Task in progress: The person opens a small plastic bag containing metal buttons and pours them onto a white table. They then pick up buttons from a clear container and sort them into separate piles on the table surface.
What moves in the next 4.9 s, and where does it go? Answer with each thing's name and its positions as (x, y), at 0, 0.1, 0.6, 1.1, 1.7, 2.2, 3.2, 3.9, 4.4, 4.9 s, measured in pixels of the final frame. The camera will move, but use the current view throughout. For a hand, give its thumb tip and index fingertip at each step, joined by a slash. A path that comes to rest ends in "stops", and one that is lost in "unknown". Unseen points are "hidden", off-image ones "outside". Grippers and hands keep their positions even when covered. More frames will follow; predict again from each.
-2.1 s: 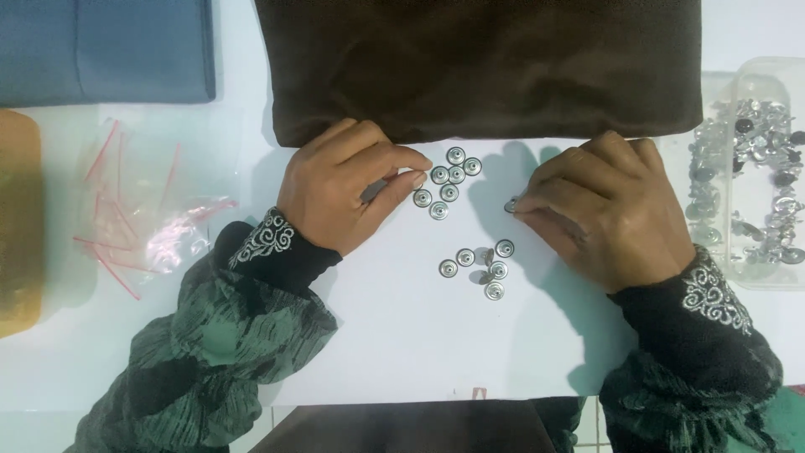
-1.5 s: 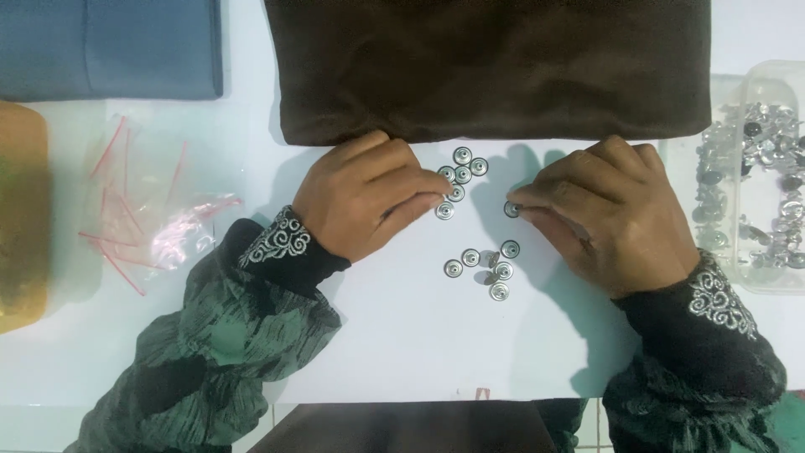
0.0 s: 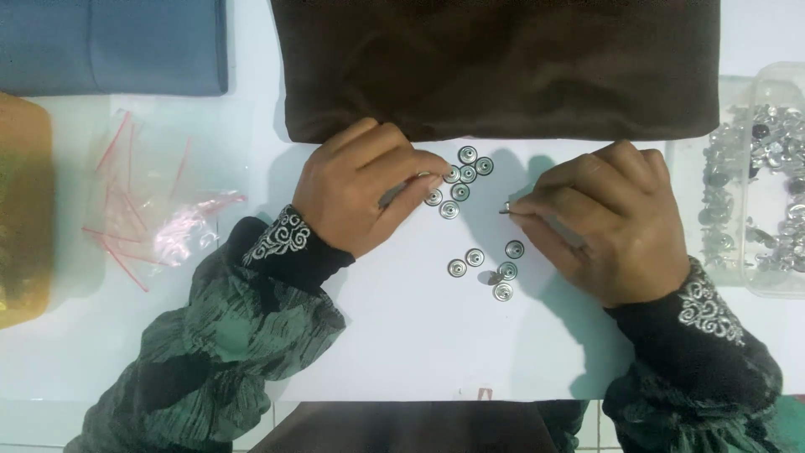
round silver button: (507, 209) (501, 205) (482, 184) hidden hidden hidden hidden hidden hidden hidden
round silver button: (449, 209) (449, 209) (449, 209) (449, 209) (449, 209) (449, 209) (429, 215) hidden hidden hidden
left hand: (438, 168)/(438, 172) (432, 167)/(435, 160) (422, 169)/(427, 163) (421, 168)/(426, 164) (415, 166)/(424, 162) (410, 157)/(420, 153) (406, 153)/(420, 150) (420, 157)/(429, 156) (424, 158)/(435, 159) (428, 158)/(439, 159)
right hand: (510, 208)/(523, 206) (505, 204)/(519, 205) (480, 189)/(496, 191) (473, 173)/(478, 171) (455, 163)/(458, 163) (450, 180)/(449, 167) (422, 217)/(427, 209) (629, 164)/(635, 155) (544, 213)/(539, 200) (512, 249)/(504, 226)

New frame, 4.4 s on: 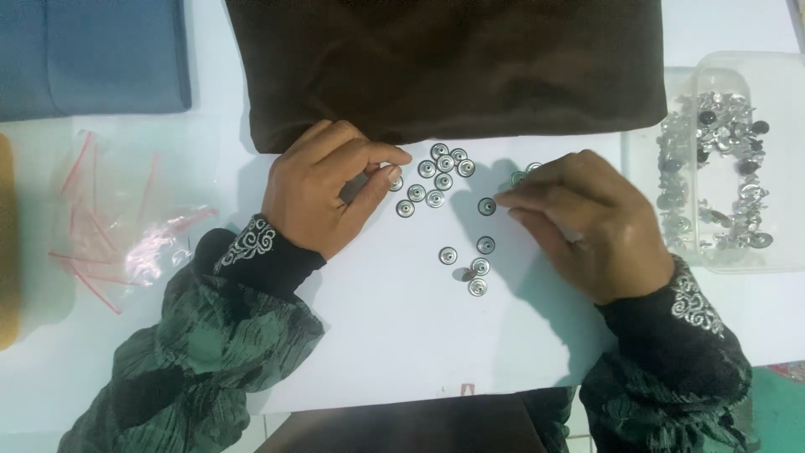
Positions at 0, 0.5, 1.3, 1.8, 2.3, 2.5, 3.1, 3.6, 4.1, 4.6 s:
round silver button: (487, 206) (487, 206) (487, 206) (487, 206) (491, 222) (490, 221) hidden hidden hidden hidden
right hand: (509, 209)/(504, 197) (481, 246)/(472, 224) (557, 173)/(547, 164) (542, 188)/(549, 178) (499, 227)/(494, 207) (495, 228)/(490, 211) (505, 238)/(505, 219) (480, 264)/(473, 246) (486, 285)/(476, 254) (471, 272)/(473, 261)

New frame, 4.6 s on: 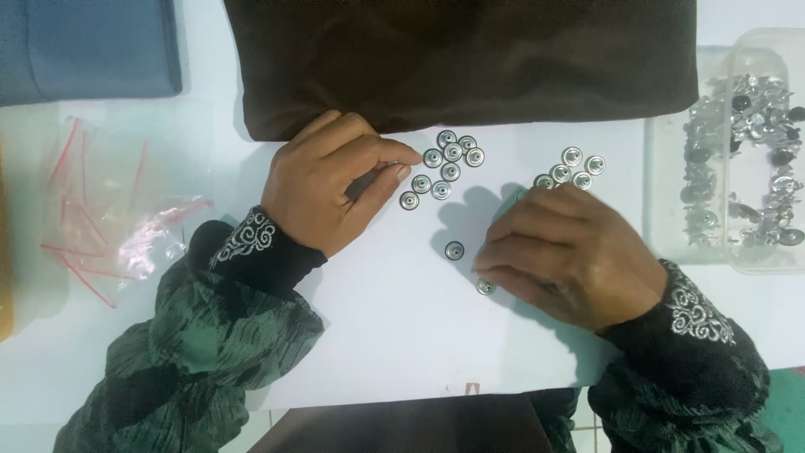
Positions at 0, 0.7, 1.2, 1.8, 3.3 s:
dark-faced metal button: (479, 268) (501, 253) hidden hidden hidden
left hand: (403, 160)/(412, 161) (404, 161)/(415, 161) (401, 161)/(413, 163) (410, 162)/(422, 161) (729, 306)/(783, 288)
right hand: (475, 272)/(478, 261) (475, 307)/(478, 288) (506, 233)/(509, 223) (458, 278)/(454, 273) (788, 160)/(773, 131)

